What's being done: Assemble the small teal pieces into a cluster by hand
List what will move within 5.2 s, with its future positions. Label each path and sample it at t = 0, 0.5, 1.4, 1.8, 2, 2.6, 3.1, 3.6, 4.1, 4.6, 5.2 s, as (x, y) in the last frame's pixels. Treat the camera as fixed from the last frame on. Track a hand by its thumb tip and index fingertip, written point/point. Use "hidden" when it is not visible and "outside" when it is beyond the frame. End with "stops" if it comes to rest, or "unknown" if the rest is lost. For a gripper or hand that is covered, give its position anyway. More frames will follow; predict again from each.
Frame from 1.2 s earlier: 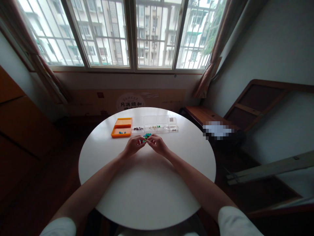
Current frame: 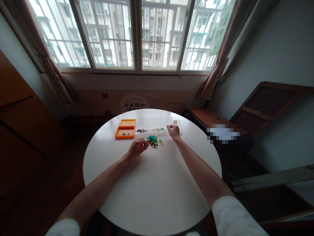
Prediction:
right hand: (168, 126)/(167, 128) (161, 140)/(160, 139) (159, 143)/(157, 142) (159, 143)/(157, 142) (159, 143)/(157, 142) (158, 144)/(157, 144) (158, 144)/(157, 144) (153, 149)/(153, 151) (153, 147)/(153, 148) (151, 148)/(150, 149) (151, 147)/(150, 149)

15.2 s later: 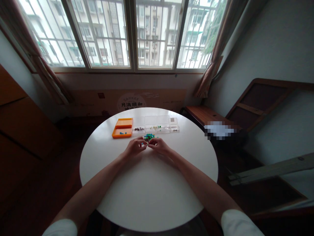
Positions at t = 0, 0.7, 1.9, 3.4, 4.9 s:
small bead piece: (148, 144) (148, 145) (148, 144) (147, 145) (167, 131)
right hand: (148, 146)/(148, 146) (148, 146)/(149, 146) (148, 146)/(148, 146) (148, 147)/(147, 147) (166, 129)/(167, 130)

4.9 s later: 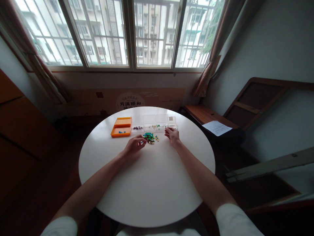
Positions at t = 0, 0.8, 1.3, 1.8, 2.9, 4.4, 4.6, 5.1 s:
right hand: (165, 127)/(166, 128) (167, 128)/(167, 126) (157, 137)/(155, 136) (157, 138)/(155, 136) (157, 138)/(156, 138) (158, 135)/(156, 134) (158, 136)/(156, 135) (156, 134)/(157, 134)

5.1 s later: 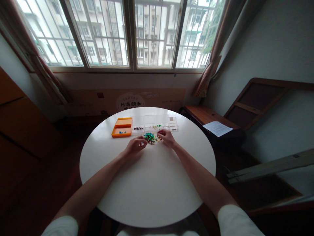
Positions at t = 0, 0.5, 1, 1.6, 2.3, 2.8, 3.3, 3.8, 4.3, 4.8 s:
small bead piece: (157, 134) (148, 142) stops
right hand: (156, 135)/(157, 134) (149, 145)/(147, 143) (149, 143)/(148, 143) (149, 143)/(148, 143) (148, 144)/(148, 144) stops

